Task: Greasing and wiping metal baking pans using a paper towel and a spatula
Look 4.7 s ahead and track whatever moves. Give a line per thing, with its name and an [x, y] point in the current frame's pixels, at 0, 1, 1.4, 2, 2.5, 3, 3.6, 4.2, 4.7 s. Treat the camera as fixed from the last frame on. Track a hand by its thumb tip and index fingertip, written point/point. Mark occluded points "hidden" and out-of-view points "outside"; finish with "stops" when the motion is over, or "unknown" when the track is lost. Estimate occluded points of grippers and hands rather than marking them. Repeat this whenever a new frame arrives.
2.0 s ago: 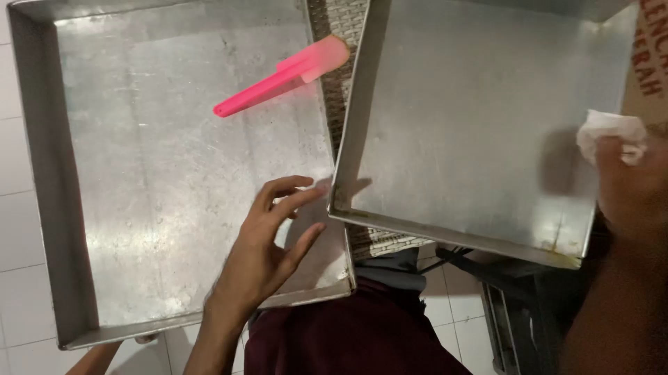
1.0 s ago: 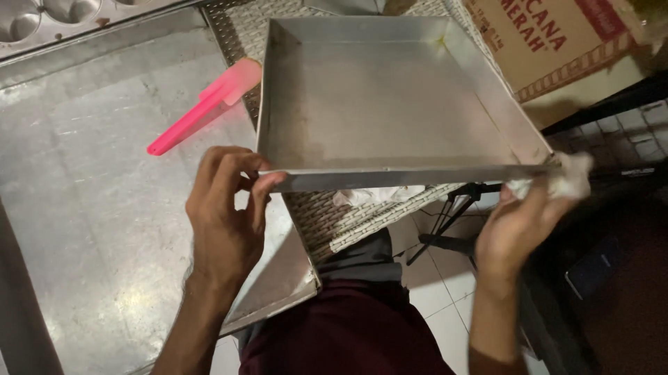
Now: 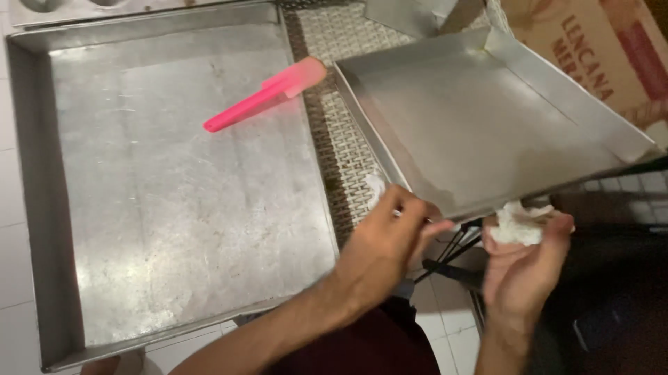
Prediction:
small square metal baking pan: [475, 125] [526, 173] [419, 128] [404, 114] [402, 107] [458, 76] [398, 45] [335, 61] [217, 120]
crumpled white paper towel: [519, 224] [554, 146] [566, 119] [570, 157] [525, 165] [575, 87] [373, 200] [350, 180] [362, 191]
left hand: [444, 222]/[428, 210] [425, 277]/[423, 256] [400, 249]/[405, 235] [447, 219]/[437, 214] [414, 211]/[412, 206] [399, 148]/[388, 161] [335, 132]/[336, 148] [265, 168]/[271, 177] [164, 226]/[156, 226]

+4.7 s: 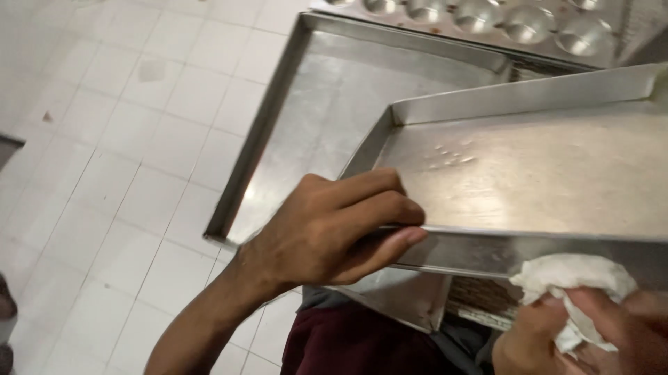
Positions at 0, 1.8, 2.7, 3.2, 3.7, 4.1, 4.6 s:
small square metal baking pan: [532, 177] outside outside outside outside outside outside
crumpled white paper towel: [574, 292] outside outside outside outside outside outside
left hand: [419, 227]/[412, 222] [529, 264]/[526, 254] [619, 327]/[598, 305] outside [594, 351]/[612, 277] [607, 338]/[633, 281] [621, 340]/[646, 278]
right hand: [561, 299]/[580, 289] outside outside outside outside outside outside

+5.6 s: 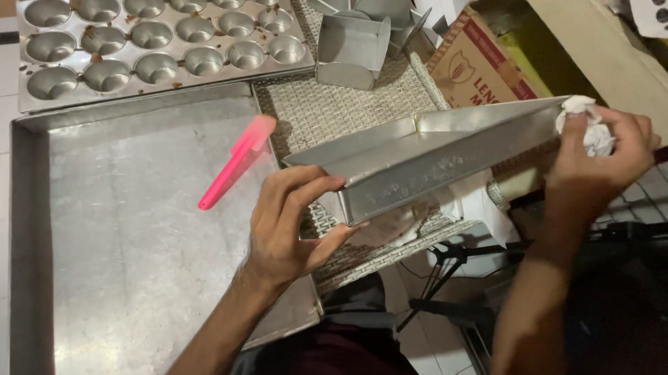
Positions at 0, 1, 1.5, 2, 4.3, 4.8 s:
small square metal baking pan: [433, 151] [414, 156] [426, 165] [438, 175] [399, 240] [213, 341]
crumpled white paper towel: [584, 125] [447, 149] hidden hidden hidden [464, 94]
left hand: [356, 221]/[335, 181] [376, 208]/[354, 160] [242, 215]/[80, 121] [284, 264]/[194, 220] [358, 290]/[296, 236] outside
right hand: [578, 118]/[588, 117] [414, 150]/[424, 145] unknown

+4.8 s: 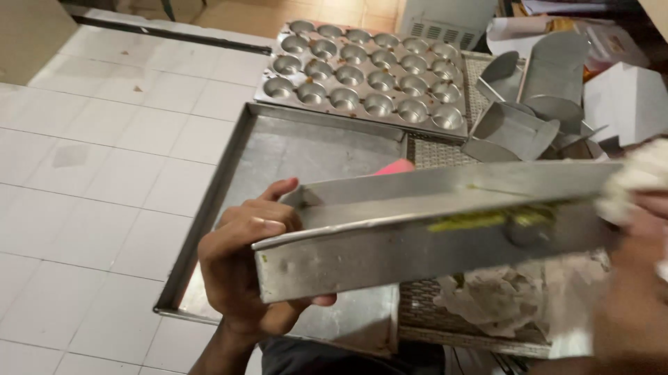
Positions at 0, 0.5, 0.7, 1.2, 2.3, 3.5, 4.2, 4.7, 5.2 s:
small square metal baking pan: [449, 227] [413, 194] [422, 182] [416, 184] [453, 207] [462, 213] [462, 210] [472, 206] [500, 215]
crumpled white paper towel: [637, 179] [458, 198] [353, 223] [467, 173] [533, 222] [544, 235] [551, 223] [475, 251] [529, 263]
left hand: [332, 298]/[269, 227] [327, 267]/[270, 225] [330, 259]/[277, 212] [337, 252]/[291, 207] [362, 275]/[313, 227] [368, 282]/[327, 233] [376, 272]/[334, 228] [384, 271]/[345, 224] [399, 275]/[360, 225]
right hand: [590, 211]/[605, 205] [437, 197]/[448, 181] [369, 271]/[329, 226] [458, 183]/[452, 165] [518, 202]/[519, 207] [522, 204]/[536, 213] [523, 203]/[546, 196] [457, 235]/[472, 224] [515, 233]/[527, 243]

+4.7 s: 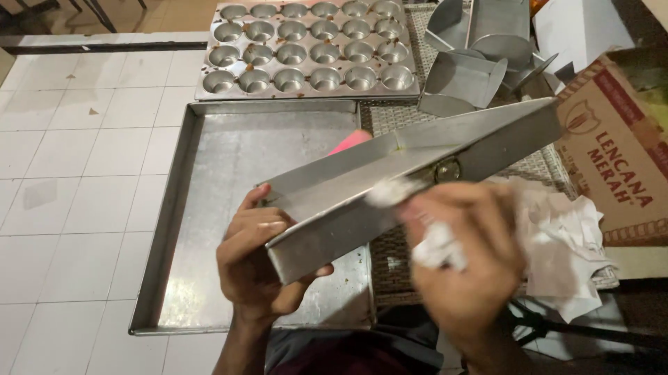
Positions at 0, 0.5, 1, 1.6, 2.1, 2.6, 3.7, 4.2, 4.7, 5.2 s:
small square metal baking pan: [407, 179] [433, 183] [428, 180] [447, 184] [455, 183] [471, 182] [531, 178] [526, 192] [614, 187] [585, 182]
crumpled white paper towel: [420, 224] [475, 225] [441, 229] [435, 238] [430, 280] [528, 209] outside outside [664, 164] [664, 162]
left hand: [332, 265]/[277, 230] [348, 266]/[291, 227] [363, 257]/[322, 219] [375, 258]/[334, 215] [370, 248]/[338, 217] [380, 252]/[336, 211] [431, 192]/[415, 138] [459, 204]/[447, 155] [574, 158]/[608, 151] [547, 154]/[596, 124]
right hand: [401, 211]/[411, 198] [459, 195]/[469, 204] [437, 216]/[435, 217] [426, 214]/[428, 203] [404, 262]/[408, 254] [514, 175]/[528, 179] [653, 155]/outside [649, 171]/[657, 163] [635, 174]/[640, 164] [628, 169]/[643, 158]

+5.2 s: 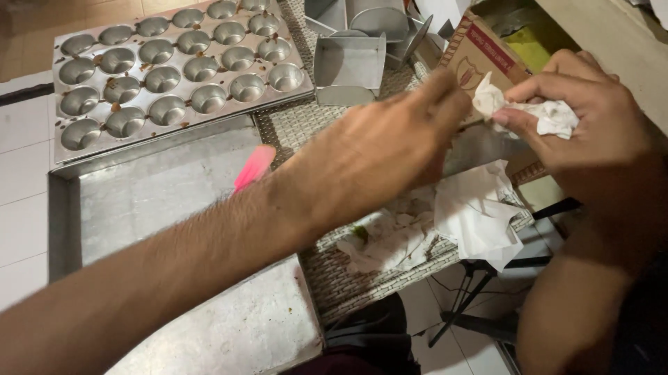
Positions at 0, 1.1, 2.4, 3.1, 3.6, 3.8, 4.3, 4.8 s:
small square metal baking pan: [464, 149] [432, 165] [417, 172] [403, 171] [406, 153] [402, 166] [412, 159] [398, 154]
crumpled white paper towel: [527, 109] [511, 162] [475, 182] [461, 172] [471, 174] [447, 159] [480, 151] [449, 136]
left hand: [421, 131]/[453, 88] [418, 149]/[450, 129] [409, 147]/[441, 134] [416, 141]/[418, 152] [403, 128]/[398, 153] [417, 129]/[438, 133] [414, 134]/[440, 125] [422, 117]/[433, 126]
right hand: [500, 124]/[509, 109] [488, 158]/[499, 147] [457, 178]/[463, 164] [451, 154]/[464, 159] [474, 170]/[462, 155] [435, 163]/[427, 144] [486, 184]/[479, 145] [443, 126]/[446, 129]

